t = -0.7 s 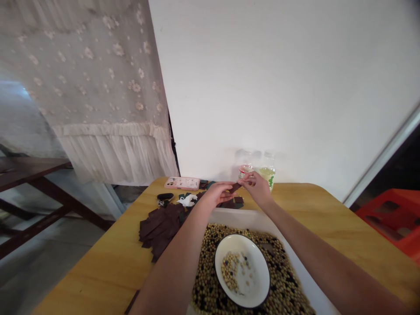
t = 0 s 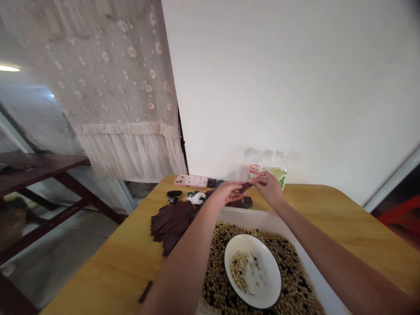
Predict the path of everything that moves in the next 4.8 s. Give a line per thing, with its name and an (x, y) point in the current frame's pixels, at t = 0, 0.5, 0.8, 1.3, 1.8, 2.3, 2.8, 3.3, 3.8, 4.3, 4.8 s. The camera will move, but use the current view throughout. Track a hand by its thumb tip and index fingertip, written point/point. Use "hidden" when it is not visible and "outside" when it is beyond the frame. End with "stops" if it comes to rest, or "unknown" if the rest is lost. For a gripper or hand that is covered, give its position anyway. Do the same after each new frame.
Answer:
right hand: (250, 180)/(258, 180) (248, 181)/(255, 180) (245, 183)/(253, 181) (247, 181)/(255, 181) (246, 184)/(251, 179) stops

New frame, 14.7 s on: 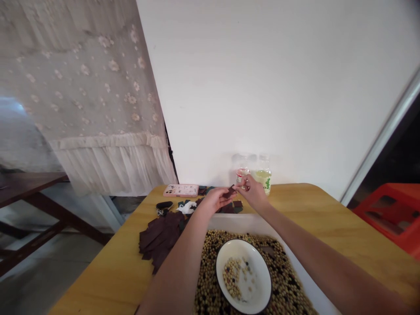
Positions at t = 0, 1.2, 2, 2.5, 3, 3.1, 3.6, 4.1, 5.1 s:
small dark brown fabric strip: (230, 192) (229, 191) (224, 189) stops
right hand: (235, 186)/(242, 185) (235, 188)/(242, 190) (219, 207)/(231, 199) (205, 279)/(217, 258) (203, 271)/(216, 258) (204, 262)/(216, 252) (201, 275)/(216, 261) (205, 262)/(218, 251) (206, 257)/(218, 246)

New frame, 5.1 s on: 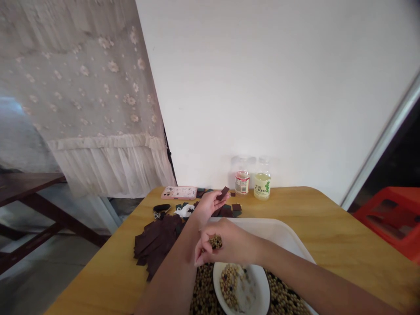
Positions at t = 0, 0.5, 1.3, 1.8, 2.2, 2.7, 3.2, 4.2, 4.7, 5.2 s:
right hand: (202, 265)/(215, 253) (215, 213)/(228, 210) (234, 192)/(245, 194) (235, 190)/(246, 194) (234, 191)/(244, 195) (234, 191)/(243, 194) (233, 191)/(240, 189) stops

